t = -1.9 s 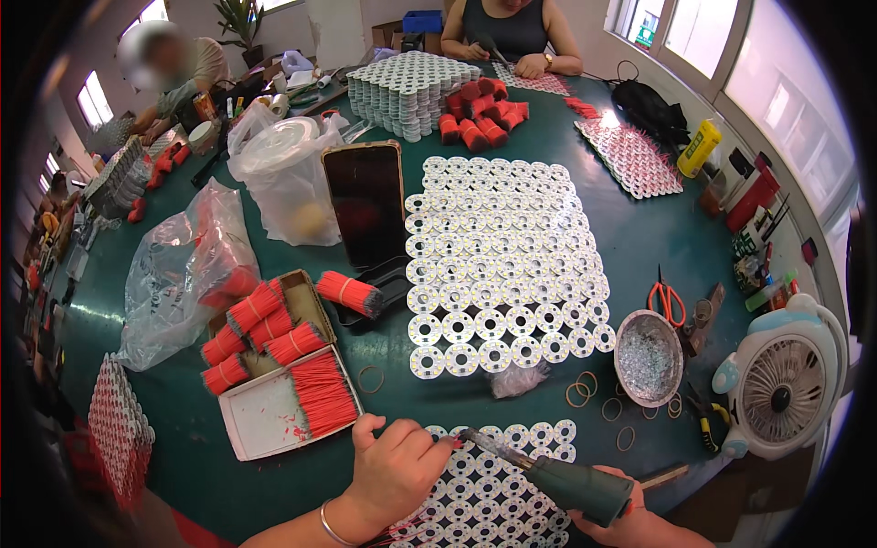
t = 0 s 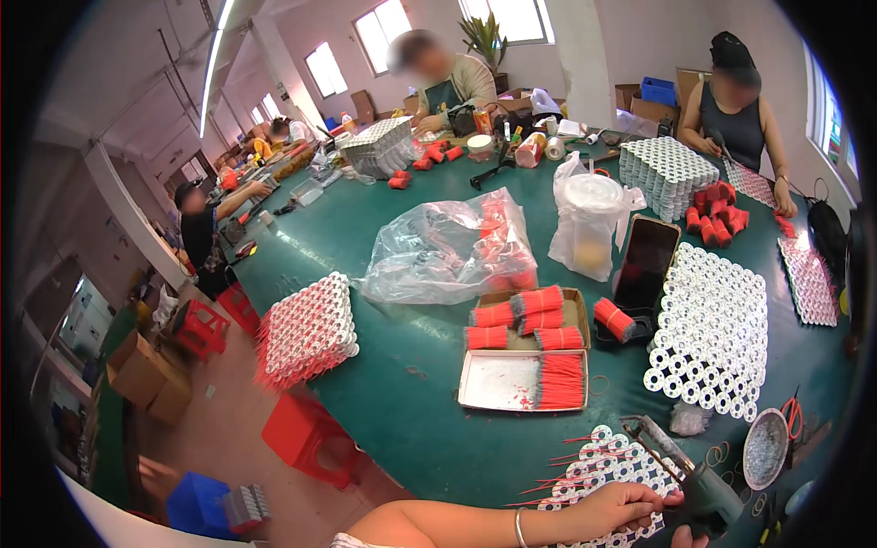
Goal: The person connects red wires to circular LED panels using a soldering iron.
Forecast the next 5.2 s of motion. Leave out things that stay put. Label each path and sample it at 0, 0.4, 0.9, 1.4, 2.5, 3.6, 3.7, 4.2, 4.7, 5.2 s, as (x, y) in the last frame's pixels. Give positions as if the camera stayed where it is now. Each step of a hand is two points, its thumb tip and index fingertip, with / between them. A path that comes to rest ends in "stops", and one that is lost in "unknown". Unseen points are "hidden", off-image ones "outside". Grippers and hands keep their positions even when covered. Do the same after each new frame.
green soldering gun: (704, 489) (700, 486) (734, 494) hidden outside outside outside outside outside outside
few thin red wires: (660, 501) (665, 500) hidden hidden (611, 475) (612, 482) (613, 482) (610, 483) (612, 482) (600, 491)
left hand: (653, 510)/(657, 516) (651, 522)/(655, 518) (661, 525)/(663, 527) (624, 514)/(637, 507) (597, 483)/(603, 481) (600, 484)/(606, 482) (602, 485)/(607, 484) (599, 489)/(601, 487) (603, 486)/(599, 487) (589, 497)/(595, 496)
right hand: (672, 526)/(672, 509) (668, 532)/(669, 513) (752, 510)/(760, 487) unknown

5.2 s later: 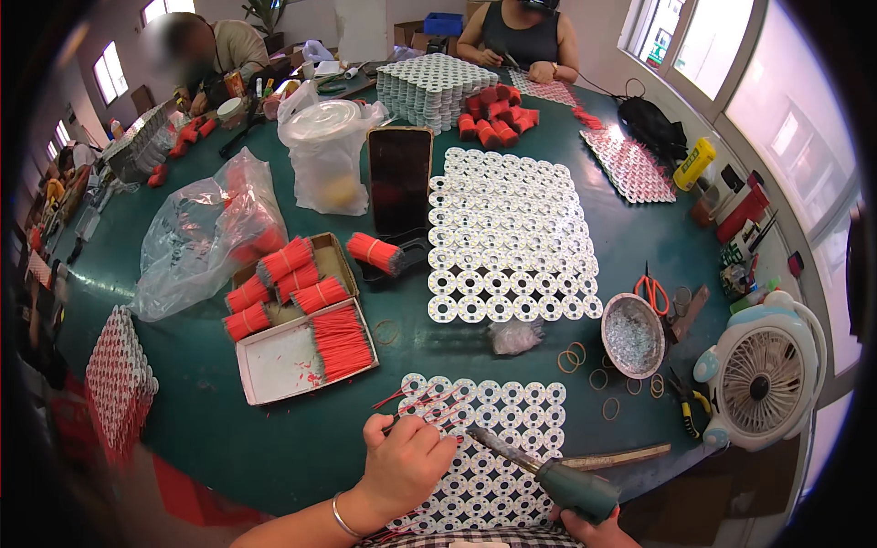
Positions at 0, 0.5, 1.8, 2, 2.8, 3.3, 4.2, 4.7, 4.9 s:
green soldering gun: (562, 482) (554, 485) (556, 493) (560, 493) (555, 503) (574, 504) (550, 517) (552, 522) (546, 524)
few thin red wires: (452, 440) (453, 439) (460, 447) (459, 446) (451, 459) (450, 458) (455, 466) (444, 475) (445, 476)
left hand: (444, 450)/(450, 447) (441, 449)/(446, 447) (448, 460)/(458, 452) (447, 458)/(456, 450) (439, 473)/(446, 465) (440, 471)/(448, 466) (443, 478)/(450, 470) (435, 491)/(442, 485) (435, 491)/(443, 484)
right hand: (557, 509)/(564, 483) (548, 512)/(564, 481) (552, 518)/(566, 495) (553, 516)/(564, 496) (549, 528)/(558, 503) (554, 527)/(554, 522) (539, 539)/(550, 518) (536, 543)/(548, 521) (534, 547)/(554, 518)

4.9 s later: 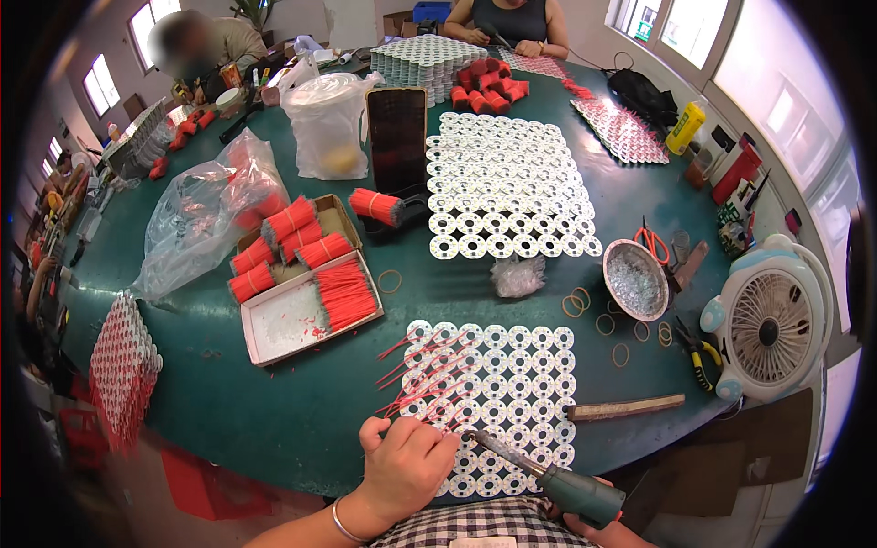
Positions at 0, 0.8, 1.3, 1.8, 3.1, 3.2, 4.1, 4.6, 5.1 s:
green soldering gun: (563, 486) (605, 399) (591, 399) (593, 392) (593, 405) (593, 404) (593, 411) (591, 487) (570, 493)
left hand: (446, 451)/(453, 443) (444, 447)/(451, 439) (415, 399)/(411, 394) (342, 412)/(331, 408) (404, 406)/(395, 404) (404, 406)/(395, 403) (404, 428)/(401, 423) (450, 454)/(452, 450) (449, 461)/(455, 454)
right hand: (553, 513)/(572, 479) (612, 436)/(592, 403) (590, 437)/(575, 402) (592, 428)/(577, 397) (587, 446)/(576, 408) (586, 446)/(575, 409) (592, 450)/(570, 423) (566, 511)/(572, 482) (557, 518)/(581, 480)

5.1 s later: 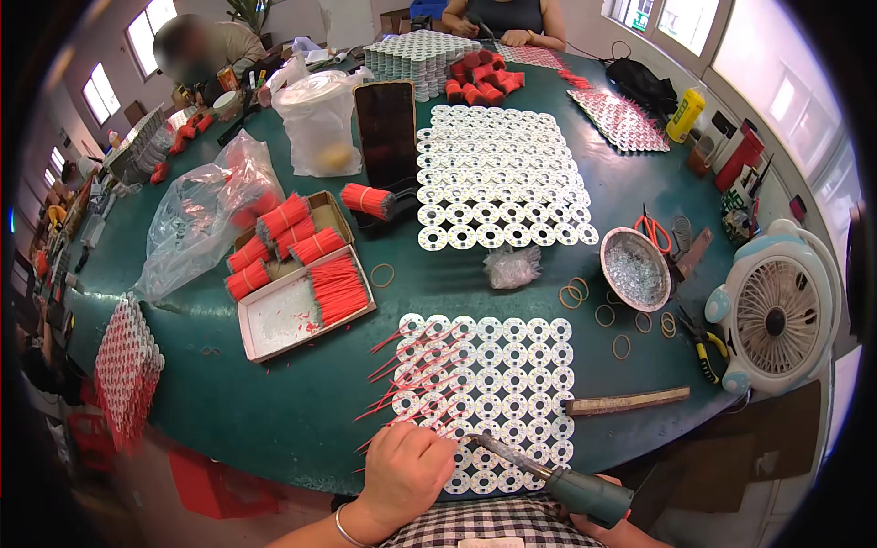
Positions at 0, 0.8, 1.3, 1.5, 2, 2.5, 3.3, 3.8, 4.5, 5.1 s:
green soldering gun: (571, 489) (610, 386) (605, 394) (600, 392) (601, 387) (606, 384) (613, 394) (572, 418) (578, 444) (594, 489)
small bunch of red wires: hidden hidden hidden hidden hidden (348, 256) (388, 389) (495, 476) (497, 502) (446, 473)
left hand: (446, 455)/(451, 448) (443, 442)/(443, 431) (346, 273)/(346, 263) (345, 274)/(345, 265) (344, 276)/(348, 269) (349, 255)/(351, 251) (394, 407)/(395, 386) (500, 485)/(509, 476) (499, 508)/(500, 510) (427, 475)/(441, 467)
right hand: (558, 515)/(583, 476) (616, 422)/(599, 389) (605, 429)/(592, 395) (599, 426)/(587, 393) (594, 420)/(571, 402) (601, 415)/(577, 395) (605, 433)/(594, 394) (563, 465)/(550, 417) (575, 483)/(556, 439) (575, 497)/(570, 476)

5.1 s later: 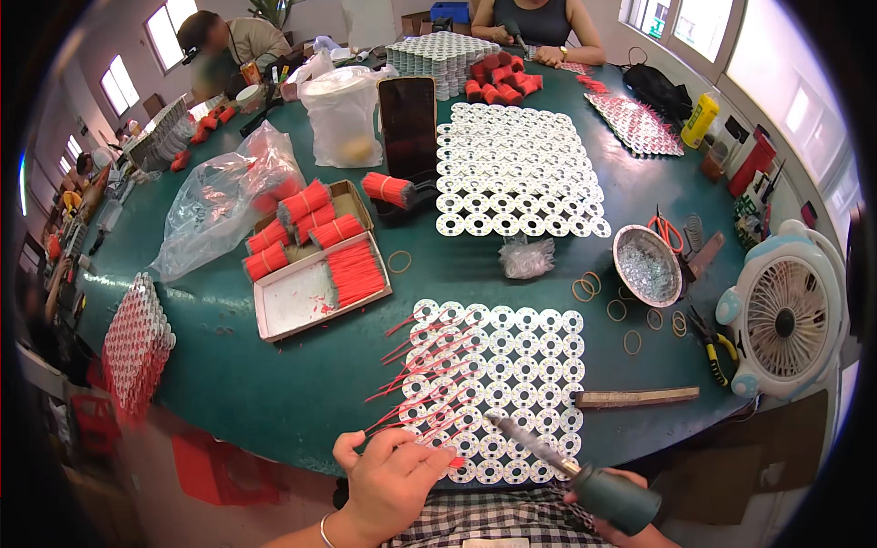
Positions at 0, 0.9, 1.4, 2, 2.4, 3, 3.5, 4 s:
green soldering gun: (599, 489) (574, 496) (596, 491) (591, 500) (580, 500) (592, 436) (586, 419) (586, 504)
small bunch of red wires: (451, 463) (459, 454) (460, 454) (465, 463) (464, 461) (457, 459) (429, 476) (453, 475)
left hand: (432, 464)/(446, 457) (452, 459)/(455, 453) (451, 457)/(455, 453) (452, 469)/(460, 460) (450, 467)/(459, 457) (450, 464)/(454, 455) (409, 472)/(421, 468) (444, 482)/(452, 476)
right hand: (579, 496)/(576, 475) (560, 522)/(581, 481) (582, 517)/(588, 483) (575, 522)/(592, 489) (570, 524)/(589, 489) (591, 478)/(576, 436) (590, 461)/(569, 422) (585, 524)/(580, 500)

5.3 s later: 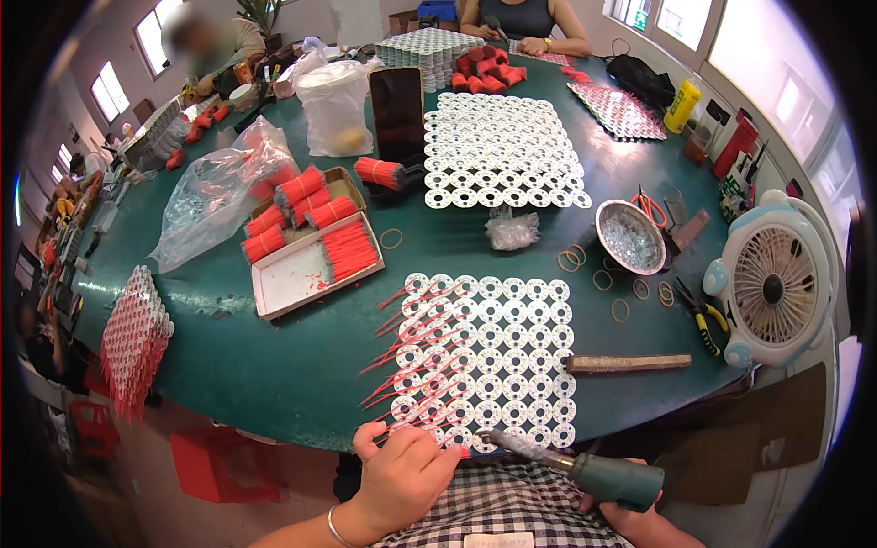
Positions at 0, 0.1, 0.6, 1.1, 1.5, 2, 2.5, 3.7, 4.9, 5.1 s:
green soldering gun: (599, 475) (588, 483) (578, 484) (638, 446) (669, 411) (674, 365) (670, 340) (586, 358) (594, 366) (591, 365)
small bunch of red wires: (459, 453) (460, 452) (462, 451) (447, 459) (395, 442) (435, 381) (476, 329) (487, 307) (491, 316) (491, 317)
left hand: (448, 463)/(455, 455) (451, 462)/(455, 457) (451, 462)/(456, 454) (428, 465)/(439, 459) (381, 441)/(388, 434) (419, 381)/(428, 371) (460, 330)/(475, 313) (473, 313)/(481, 308) (482, 324)/(489, 316) (480, 330)/(488, 317)
right hand: (597, 498)/(591, 475) (591, 501)/(587, 480) (575, 505)/(571, 489) (639, 477)/(625, 442) (669, 441)/(653, 413) (684, 390)/(658, 379) (672, 373)/(660, 345) (585, 389)/(596, 349) (594, 391)/(600, 358) (592, 394)/(602, 358)

